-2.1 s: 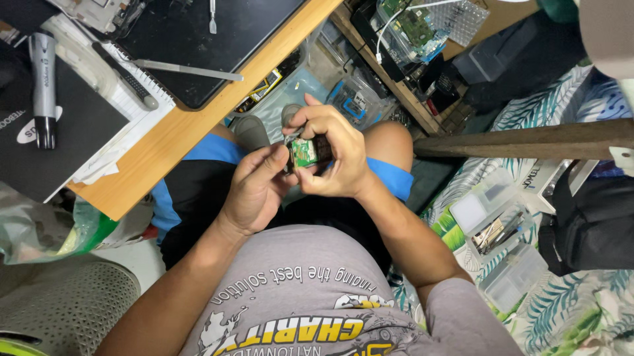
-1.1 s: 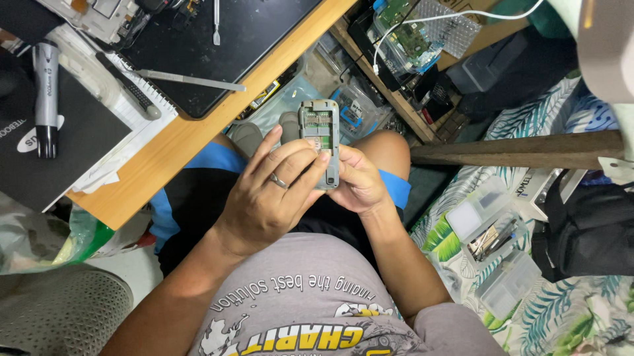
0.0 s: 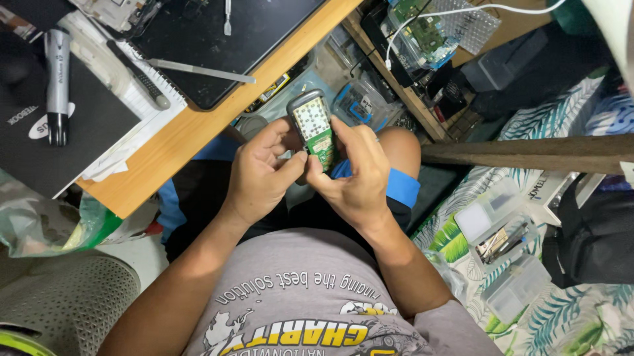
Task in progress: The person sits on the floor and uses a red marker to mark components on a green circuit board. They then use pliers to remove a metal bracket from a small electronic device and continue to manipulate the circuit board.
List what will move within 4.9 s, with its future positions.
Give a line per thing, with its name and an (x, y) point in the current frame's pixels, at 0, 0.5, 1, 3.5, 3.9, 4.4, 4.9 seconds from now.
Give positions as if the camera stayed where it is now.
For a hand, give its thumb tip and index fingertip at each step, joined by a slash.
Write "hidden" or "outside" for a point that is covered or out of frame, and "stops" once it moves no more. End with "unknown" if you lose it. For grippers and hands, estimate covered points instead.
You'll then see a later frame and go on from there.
gray phone housing: (311, 133) (306, 131) (293, 136) (272, 146) (278, 155) (278, 160) (277, 161)
green circuit board: (315, 133) (309, 132) (298, 136) (265, 149) (270, 158) (275, 165) hidden
precision screwdriver with red cap: hidden hidden hidden hidden (369, 190) (326, 186) (324, 183)
left hand: (305, 156)/(305, 120) (300, 149)/(301, 120) (294, 162)/(268, 113) (260, 115)/(300, 106) (269, 123)/(308, 116) (272, 124)/(307, 120) (268, 126)/(301, 118)
right hand: (312, 156)/(333, 118) (306, 155)/(326, 116) (303, 167)/(304, 133) unknown

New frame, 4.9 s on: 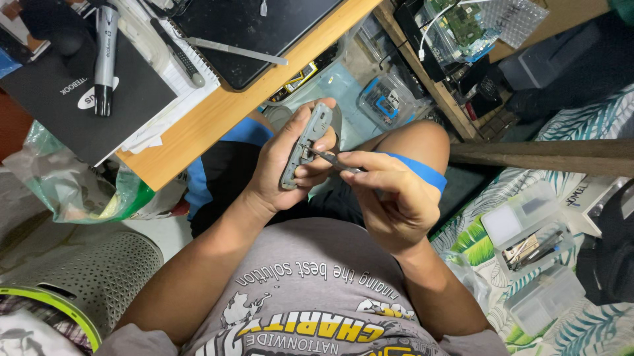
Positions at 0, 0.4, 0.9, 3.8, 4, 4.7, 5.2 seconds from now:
gray phone housing: (305, 146) (304, 148) (307, 150) (311, 129) (314, 132) (322, 139) (328, 143)
green circuit board: hidden hidden hidden (312, 130) (315, 132) (321, 138) (327, 143)
yellow and black cutting pliers: hidden hidden hidden hidden (476, 154) (346, 161) (347, 162)
left hand: (299, 111)/(332, 105) (303, 113)/(327, 105) (311, 120)/(326, 109) (324, 132)/(328, 120) (327, 136)/(329, 122) (324, 142)/(311, 129) (332, 148)/(328, 116)
right hand: (349, 170)/(362, 172) (354, 164)/(356, 170) (355, 162)/(361, 156) unknown

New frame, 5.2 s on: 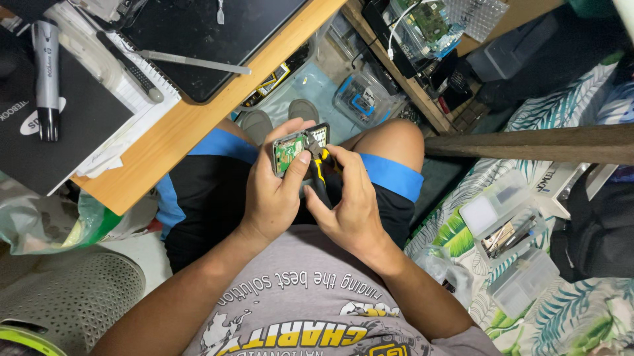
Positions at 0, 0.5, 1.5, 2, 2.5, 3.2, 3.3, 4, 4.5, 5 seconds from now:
yellow and black cutting pliers: (321, 166) (321, 167) (324, 165) (323, 163) (323, 164) (324, 167) (330, 166) (340, 167) (358, 146) (349, 155)
left hand: (304, 153)/(298, 122) (308, 155)/(303, 130) (296, 148)/(302, 133) (303, 149)/(305, 136) (311, 156)/(311, 132) (307, 155)/(306, 143) (309, 156)/(308, 153) (303, 152)/(312, 149) (300, 145)/(304, 139) (284, 136)/(304, 138)
right hand: (309, 189)/(330, 147) (312, 181)/(332, 147) (317, 179)/(327, 152) (315, 178)/(336, 179) (318, 182)/(326, 185) (332, 172)/(327, 160) (337, 166)/(331, 158) (350, 157)/(334, 152) (339, 163)/(349, 138) (331, 166)/(333, 144)

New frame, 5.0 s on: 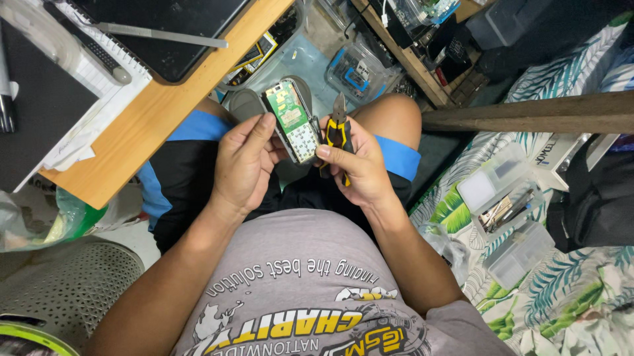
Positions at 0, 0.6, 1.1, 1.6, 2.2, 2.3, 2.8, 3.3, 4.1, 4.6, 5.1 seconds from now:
gray phone housing: (293, 123) (288, 122) (290, 124) (300, 124) (306, 132) (309, 137) (318, 141) (319, 146) (322, 153) stops
green circuit board: (292, 122) (288, 122) (291, 124) (308, 119) (296, 131) (297, 134) (305, 138) (306, 147) (307, 160) stops
yellow and black cutting pliers: (338, 136) (336, 137) (333, 140) (339, 120) (359, 121) (360, 124) (368, 126) stops
left hand: (266, 117)/(288, 119) (263, 116)/(285, 113) (266, 116)/(286, 116) (299, 138)/(291, 122) (316, 150)/(286, 102) (312, 154)/(276, 98) (326, 162)/(304, 109) (328, 170)/(320, 116) (335, 177)/(333, 118) (334, 177)/(332, 120) (329, 172)/(328, 121)
right hand: (319, 149)/(321, 125) (313, 156)/(321, 125) (312, 155)/(320, 129) (311, 132)/(326, 109) (331, 140)/(342, 106) (338, 142)/(345, 108) (351, 152)/(352, 116) (348, 151)/(352, 115) (349, 159)/(350, 120) (354, 159)/(353, 124) (346, 149)/(349, 119)

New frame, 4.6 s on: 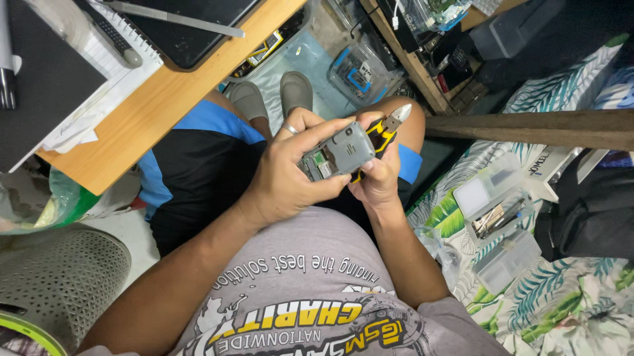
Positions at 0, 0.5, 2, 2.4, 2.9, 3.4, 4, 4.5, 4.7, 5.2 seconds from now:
gray phone housing: (335, 154) (335, 153) (317, 132) (308, 123) (308, 123) (314, 127) (312, 136) (293, 131) (291, 136) (283, 133)
green circuit board: (320, 159) (320, 159) (327, 141) (320, 139) (320, 139) (328, 131) (329, 141) (304, 125) (309, 123) (305, 127)
yellow and black cutting pliers: (381, 135) (378, 135) (366, 130) (362, 127) (361, 128) (362, 131) (361, 145) (318, 188) (335, 182) (331, 185)
left hand: (345, 178)/(348, 121) (339, 172)/(345, 121) (321, 147)/(322, 114) (310, 134)/(318, 113) (310, 134)/(319, 114) (308, 135)/(315, 118) (312, 147)/(316, 116) (304, 137)/(294, 89) (295, 143)/(295, 85) (294, 130)/(287, 85)
right hand: (364, 161)/(363, 126) (355, 151)/(359, 122) (348, 141)/(351, 117) (341, 136)/(340, 115) (340, 137)/(340, 116) (333, 137)/(345, 119) (330, 149)/(346, 126) (318, 171)/(314, 154) (325, 161)/(326, 151) (322, 156)/(329, 151)

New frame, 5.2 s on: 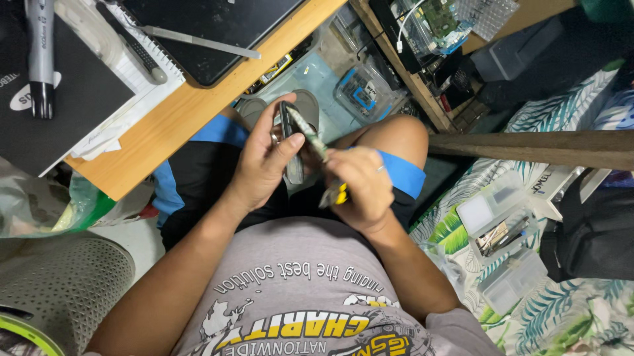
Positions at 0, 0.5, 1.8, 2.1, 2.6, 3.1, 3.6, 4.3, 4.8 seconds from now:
gray phone housing: (290, 143) (290, 146) (275, 136) (79, 149) hidden hidden hidden hidden hidden
green circuit board: (311, 137) (326, 132) (337, 106) (338, 98) (337, 108) (278, 144) (269, 133) stops
yellow and black cutting pliers: (336, 193) (366, 171) (369, 124) (366, 120) (367, 124) (341, 133) (338, 137) (321, 149) (311, 154)
left hand: (300, 140)/(294, 98) (298, 138)/(297, 100) (256, 125)/(283, 101) (50, 136)/(91, 99) (25, 170)/outside (244, 146)/(255, 134) (243, 145)/(273, 126) (265, 157)/(269, 117) (266, 156)/(252, 113)
right hand: (328, 166)/(334, 161) (354, 153)/(361, 144) (359, 117)/(364, 110) (357, 110)/(361, 105) (351, 117)/(357, 110) (316, 140)/(326, 123) (332, 133)/(320, 120) (316, 162)/(313, 157) (304, 164)/(303, 159)

